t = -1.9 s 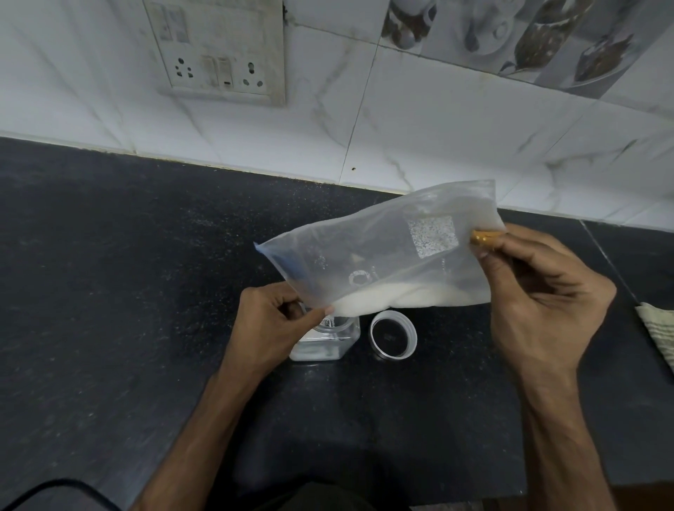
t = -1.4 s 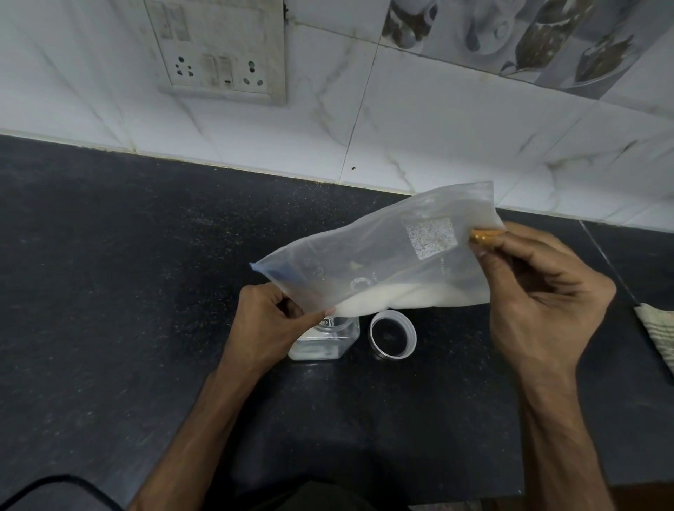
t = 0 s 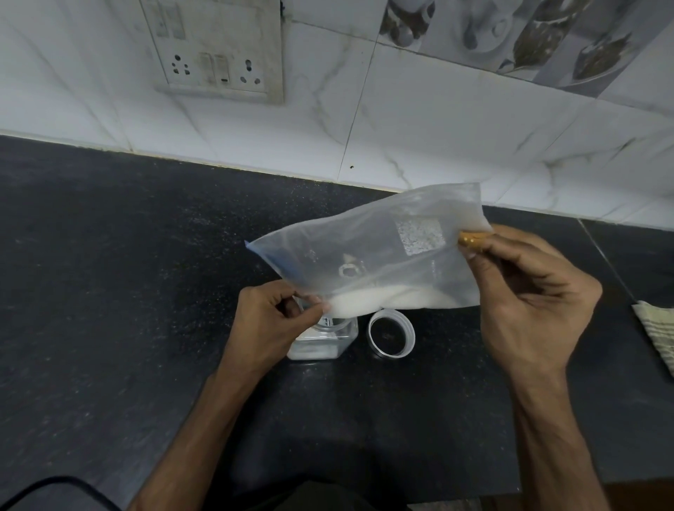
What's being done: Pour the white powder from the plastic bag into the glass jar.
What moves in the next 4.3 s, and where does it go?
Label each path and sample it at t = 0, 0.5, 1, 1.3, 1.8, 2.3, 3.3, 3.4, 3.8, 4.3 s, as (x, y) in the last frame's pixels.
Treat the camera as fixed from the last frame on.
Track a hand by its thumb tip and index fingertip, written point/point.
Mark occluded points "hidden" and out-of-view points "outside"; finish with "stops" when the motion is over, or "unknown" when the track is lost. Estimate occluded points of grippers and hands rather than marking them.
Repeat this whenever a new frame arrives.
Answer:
translucent plastic zip bag with blue seal: (377, 257) (374, 262) (382, 260) (375, 258) (380, 256) (378, 257) (385, 247) (380, 242) (375, 239) (373, 247)
left hand: (324, 306)/(315, 311) (330, 308)/(300, 314) (322, 306)/(300, 322) (323, 304)/(314, 292) (323, 303)/(316, 292) (322, 303)/(308, 313) (321, 303)/(324, 292) stops
right hand: (468, 246)/(484, 223) (466, 248)/(480, 226) (468, 247)/(483, 226) (465, 248)/(477, 228) (467, 249)/(483, 225) (470, 247)/(484, 225) (456, 257)/(480, 215) (450, 271)/(476, 208) (459, 268)/(504, 210) (450, 275)/(493, 224)

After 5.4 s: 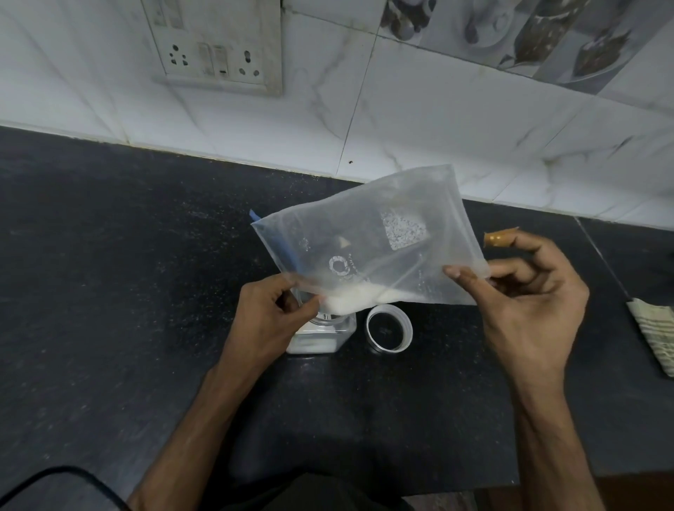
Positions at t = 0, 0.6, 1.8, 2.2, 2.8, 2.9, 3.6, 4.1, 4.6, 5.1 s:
translucent plastic zip bag with blue seal: (373, 240) (370, 234) (372, 226) (383, 241) (378, 246) (376, 252) (381, 240) (386, 241) (377, 239) (379, 233)
right hand: (449, 264)/(487, 232) (442, 283)/(479, 225) (444, 271)/(479, 232) (438, 272)/(457, 244) (434, 275)/(449, 250) (433, 277)/(458, 254) (448, 266)/(456, 229) (441, 292)/(451, 255) (439, 272)/(469, 244) (447, 266)/(470, 243)

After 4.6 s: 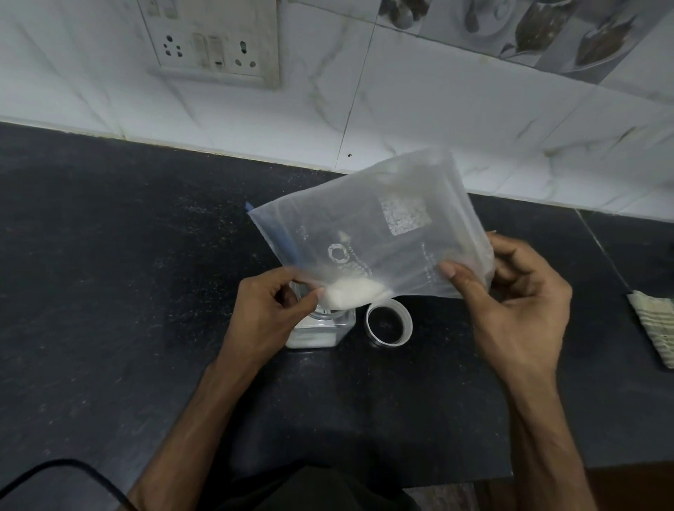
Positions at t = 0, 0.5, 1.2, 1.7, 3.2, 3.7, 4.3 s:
right hand: (439, 265)/(470, 236) (447, 258)/(471, 235) (450, 258)/(470, 241) (453, 257)/(472, 242) (454, 257)/(473, 249) (457, 254)/(476, 247) (451, 256)/(471, 247)

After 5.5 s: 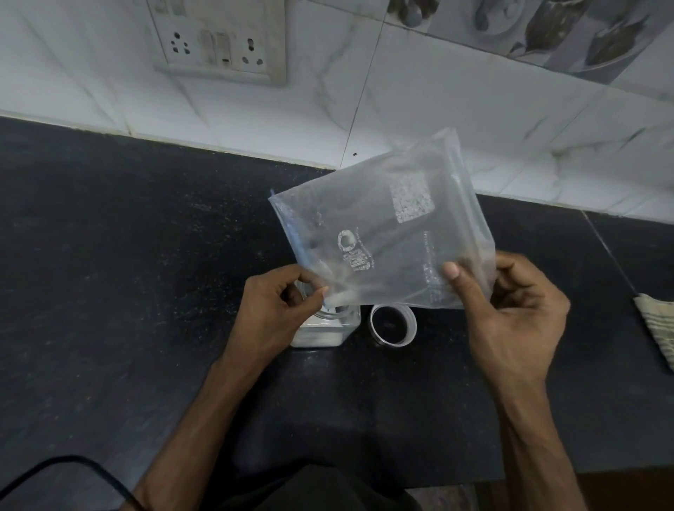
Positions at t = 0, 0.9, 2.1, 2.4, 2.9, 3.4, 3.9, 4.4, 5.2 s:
left hand: (322, 290)/(321, 290) (323, 289)/(320, 294) (324, 290)/(323, 290) (325, 289)/(322, 291) (324, 291)/(323, 290) (325, 290)/(322, 291) (325, 290)/(326, 288) (324, 290)/(324, 290) (318, 218)/(317, 217)
right hand: (454, 261)/(470, 253) (463, 255)/(481, 248) (438, 269)/(457, 248) (437, 265)/(468, 244) (450, 262)/(462, 254) (455, 257)/(462, 251) (456, 253)/(467, 250) (452, 257)/(465, 254) (422, 312)/(437, 283)

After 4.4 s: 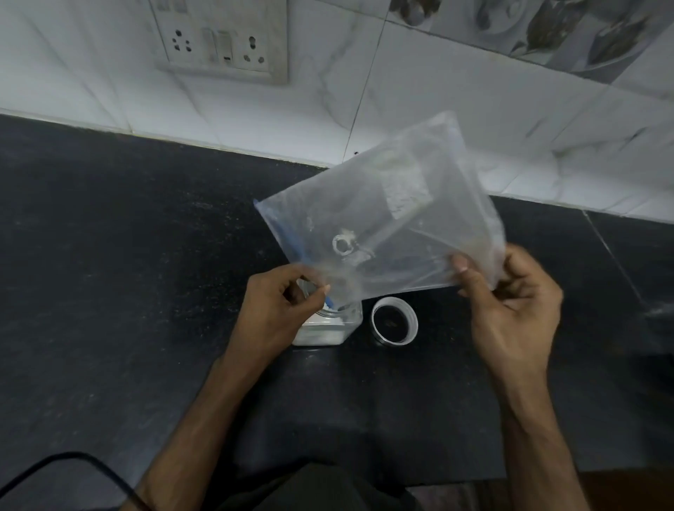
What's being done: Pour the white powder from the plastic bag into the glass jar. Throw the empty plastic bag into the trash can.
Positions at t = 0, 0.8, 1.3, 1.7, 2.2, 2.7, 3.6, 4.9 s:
translucent plastic zip bag with blue seal: (385, 213) (388, 222) (384, 287) (372, 257) (350, 270) (336, 302) (334, 297) (324, 307)
left hand: (325, 288)/(326, 288) (321, 215)/(320, 214) (358, 215)/(378, 190) (324, 270)/(274, 203) (301, 272)/(289, 202) (262, 242)/(268, 248) (320, 288)/(317, 256) (308, 287)/(297, 291)
right hand: (455, 255)/(468, 252) (424, 311)/(439, 282) (405, 300)/(423, 233) (417, 279)/(412, 271) (419, 287)/(432, 255) (431, 297)/(414, 301) (366, 291)/(355, 274) (330, 312)/(344, 286)

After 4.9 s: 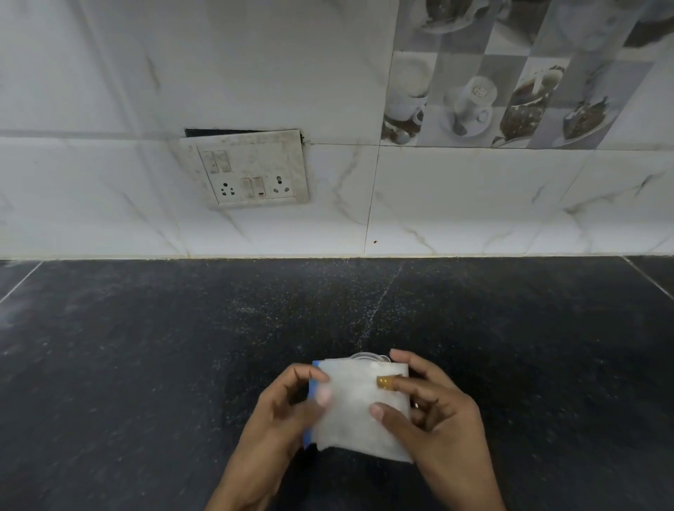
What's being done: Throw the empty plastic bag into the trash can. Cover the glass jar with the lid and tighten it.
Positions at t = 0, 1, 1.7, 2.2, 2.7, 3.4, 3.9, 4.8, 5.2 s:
translucent plastic zip bag with blue seal: (360, 407) outside outside outside outside hidden hidden hidden hidden
round metal-rimmed jar lid: (444, 416) (444, 416) (444, 416) (444, 416) (444, 416) (431, 399) (436, 346) (362, 353) (362, 356)
left hand: (342, 389)/(333, 393) outside outside outside outside (402, 404)/(369, 340) (400, 405)/(368, 324) (382, 383)/(349, 313) (380, 384)/(349, 318)
right hand: (366, 412)/(376, 383) outside outside outside outside (404, 407)/(424, 373) (402, 340)/(441, 330) (330, 369)/(357, 327) (330, 375)/(354, 339)

